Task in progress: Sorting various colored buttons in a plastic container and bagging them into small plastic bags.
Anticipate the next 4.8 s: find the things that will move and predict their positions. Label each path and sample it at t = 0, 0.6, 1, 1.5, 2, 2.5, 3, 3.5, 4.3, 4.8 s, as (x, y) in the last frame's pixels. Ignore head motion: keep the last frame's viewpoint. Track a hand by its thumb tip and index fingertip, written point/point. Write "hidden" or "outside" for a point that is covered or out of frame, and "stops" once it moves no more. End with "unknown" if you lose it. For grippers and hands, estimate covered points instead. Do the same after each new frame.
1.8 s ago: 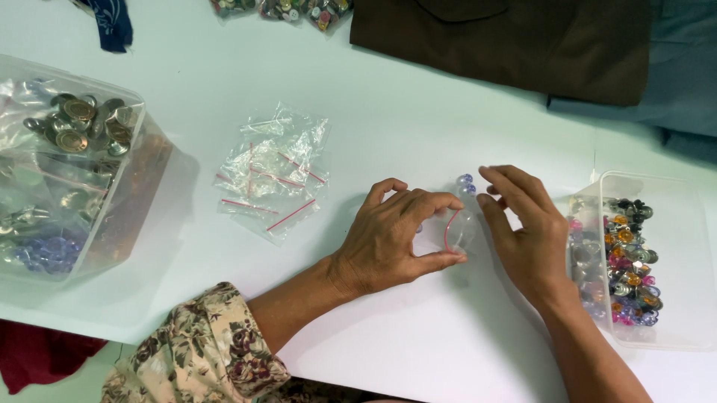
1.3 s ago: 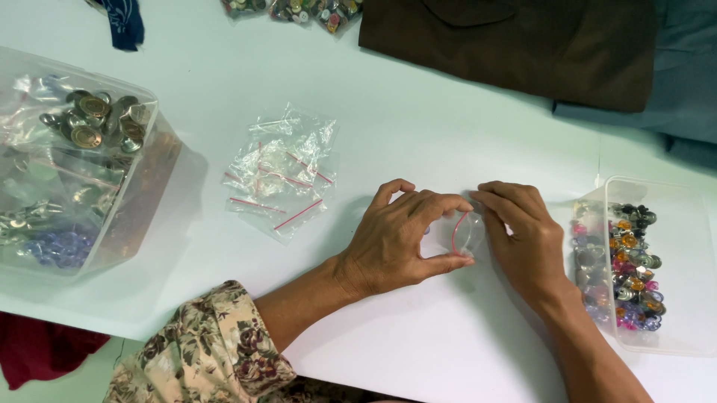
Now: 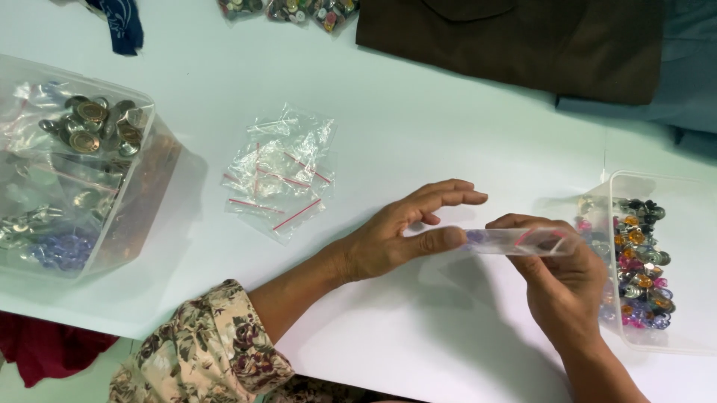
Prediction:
small clear zip bag with red seal: (518, 241) (483, 224) (486, 218) (486, 227) (488, 226) (487, 226) (486, 224) (485, 233) (494, 245) (476, 231)
left hand: (457, 235)/(481, 200) (425, 219)/(452, 199) (439, 235)/(453, 203) (454, 243)/(452, 237) (462, 261)/(469, 223) (462, 244)/(456, 244) (458, 232)/(455, 242) (457, 242)/(450, 239) (464, 248)/(458, 239) (456, 243)/(456, 220)
right hand: (516, 250)/(512, 234) (493, 231)/(492, 234) (487, 227)/(488, 231) (466, 251)/(469, 234) (486, 249)/(474, 247) (498, 245)/(490, 240) (478, 249)/(473, 246) (482, 246)/(475, 234) (477, 249)/(480, 245) (473, 242)/(479, 234)

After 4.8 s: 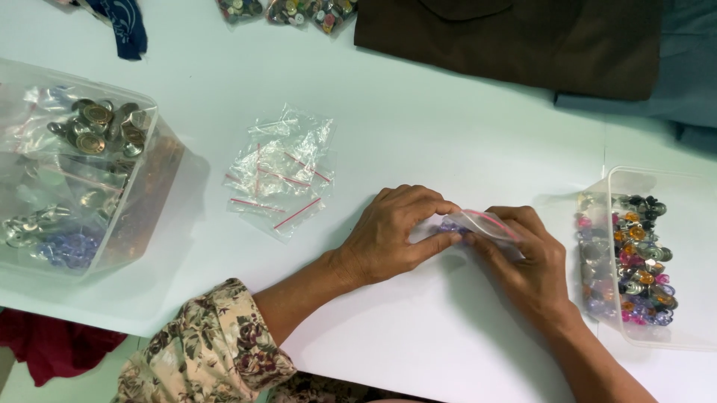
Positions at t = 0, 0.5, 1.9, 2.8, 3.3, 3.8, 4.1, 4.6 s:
left hand: (454, 238)/(454, 215) (453, 230)/(448, 234) (464, 238)/(446, 242) (462, 242)/(456, 240) (468, 252)/(454, 247) (469, 255)/(459, 249) (470, 249)/(466, 225) (466, 235)/(460, 229)
right hand: (472, 237)/(478, 230) (462, 245)/(471, 236) (480, 235)/(475, 237) (479, 237)/(478, 236) (494, 234)/(493, 225) (473, 240)/(472, 234) (482, 238)/(480, 234) (459, 250)/(455, 239)

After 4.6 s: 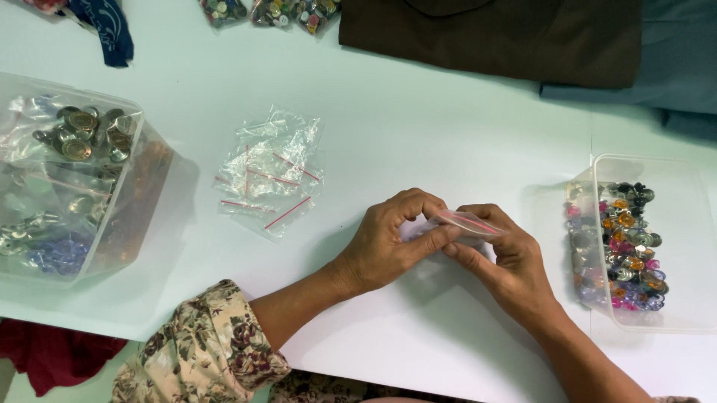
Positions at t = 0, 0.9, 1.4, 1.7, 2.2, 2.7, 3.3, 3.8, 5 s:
small clear zip bag with red seal: (460, 225) (460, 222) (447, 238) (446, 238) (451, 236) (425, 229) (274, 240) outside outside
left hand: (453, 232)/(447, 226) (453, 231)/(445, 232) (455, 240)/(454, 236) (453, 238)/(451, 236) (451, 232)/(448, 234) (422, 190)/(419, 191) (243, 200)/(233, 198) outside (310, 101)/(321, 60)
right hand: (446, 247)/(442, 236) (472, 235)/(474, 231) (469, 243)/(469, 236) (464, 247)/(463, 238) (479, 237)/(477, 226) (426, 250)/(425, 245) (345, 225)/(345, 188) (41, 176)/(30, 129) (504, 92)/(485, 56)

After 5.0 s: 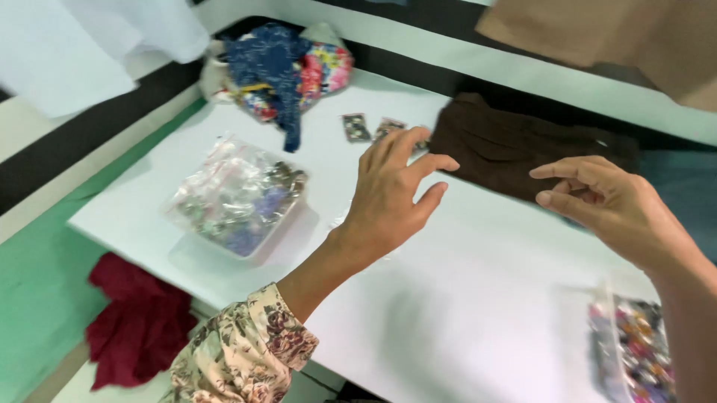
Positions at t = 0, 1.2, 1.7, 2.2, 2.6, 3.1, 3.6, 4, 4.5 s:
left hand: (439, 185)/(452, 167) (630, 326)/(646, 317) (622, 378)/(632, 326) (629, 338)/(655, 329) (614, 372)/(664, 360) (595, 353)/(608, 352) (630, 340)/(658, 344) (636, 341)/(656, 332) (636, 343)/(652, 348)
right hand: (543, 198)/(533, 181) (673, 348)/(667, 335) outside/(663, 329) (684, 354)/(683, 308) (705, 402)/(701, 342) outside/(635, 361) (692, 366)/(685, 348) outside (689, 361)/(692, 363)

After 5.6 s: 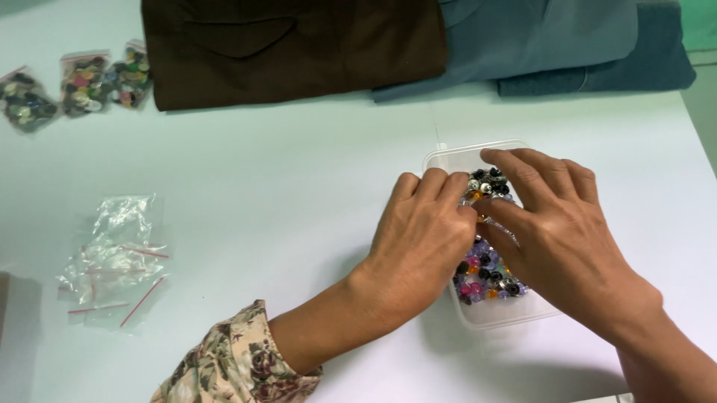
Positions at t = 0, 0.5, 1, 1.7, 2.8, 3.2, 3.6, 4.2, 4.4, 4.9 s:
orange button: hidden (368, 216) hidden hidden (351, 224) stops
left hand: (439, 227)/(454, 232) (343, 208)/(346, 220) (464, 248)/(467, 251) (468, 251)/(465, 245) (320, 230)/(318, 228) (310, 225)/(313, 227) (431, 246)/(445, 252) (501, 236)/(497, 248) (500, 232)/(500, 243) (442, 240)/(434, 228)
right hand: (481, 220)/(480, 208) (364, 225)/(366, 211) (488, 260)/(492, 252) (490, 252)/(497, 255) (359, 233)/(355, 221) (360, 229)/(358, 210) (507, 247)/(502, 231) (531, 245)/(537, 244) (529, 248)/(539, 244) (464, 246)/(464, 237)

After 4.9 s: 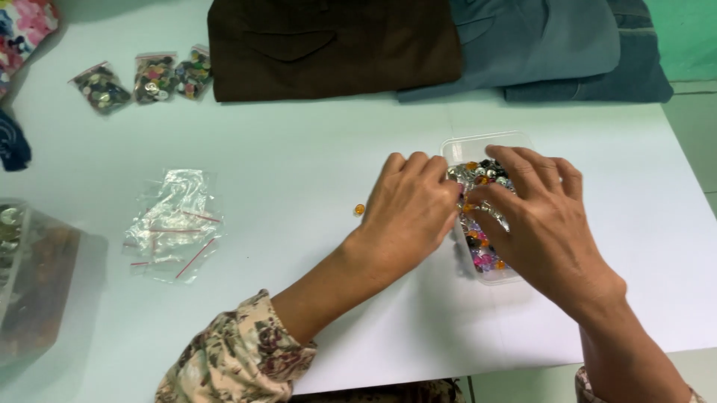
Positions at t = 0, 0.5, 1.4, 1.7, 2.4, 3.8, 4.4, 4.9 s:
orange button: (468, 208) (376, 227) (371, 223) stops
orange button: hidden hidden hidden hidden (520, 233) (376, 260) hidden hidden
left hand: (455, 209)/(449, 198) (355, 230)/(353, 228) (488, 244)/(496, 250) (490, 257)/(488, 248) (474, 230)/(480, 237) (359, 258)/(354, 264) (458, 217)/(452, 209) (463, 217)/(455, 201)
right hand: (475, 208)/(475, 198) (385, 233)/(384, 223) (528, 236)/(534, 241) (522, 238)/(531, 253) (525, 233)/(528, 230) (382, 253)/(385, 255) (483, 223)/(481, 209) (482, 232)/(478, 220)

